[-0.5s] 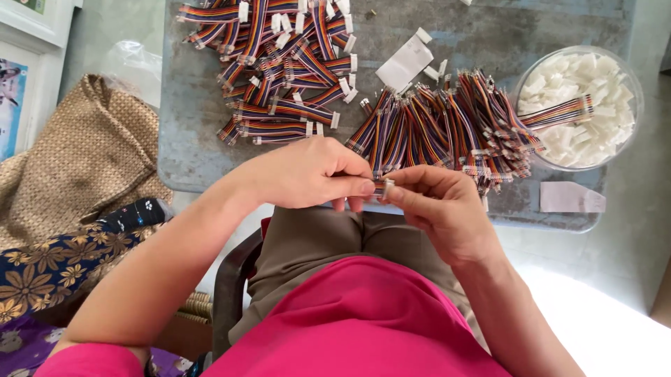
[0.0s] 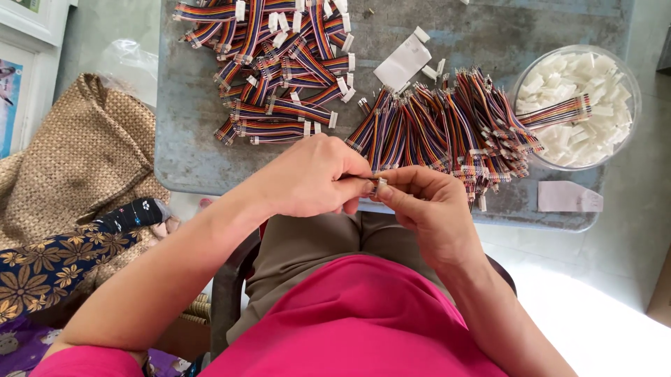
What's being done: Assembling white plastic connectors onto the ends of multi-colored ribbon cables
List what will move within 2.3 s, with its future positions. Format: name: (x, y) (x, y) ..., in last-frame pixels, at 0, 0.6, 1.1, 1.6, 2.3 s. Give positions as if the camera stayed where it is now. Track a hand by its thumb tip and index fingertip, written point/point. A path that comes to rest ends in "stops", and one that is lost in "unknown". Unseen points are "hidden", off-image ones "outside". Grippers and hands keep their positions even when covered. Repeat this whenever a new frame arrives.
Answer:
white plastic connector: (381, 185) (380, 183) (382, 175) (387, 172) (380, 171)
left hand: (370, 187)/(364, 204) (368, 185)/(366, 199) (365, 177)/(355, 187) (363, 178)/(361, 175) (366, 177)/(355, 182)
right hand: (375, 187)/(378, 177) (374, 188)/(378, 176) (376, 180)/(378, 169) (382, 175)/(384, 164) (381, 176)/(378, 171)

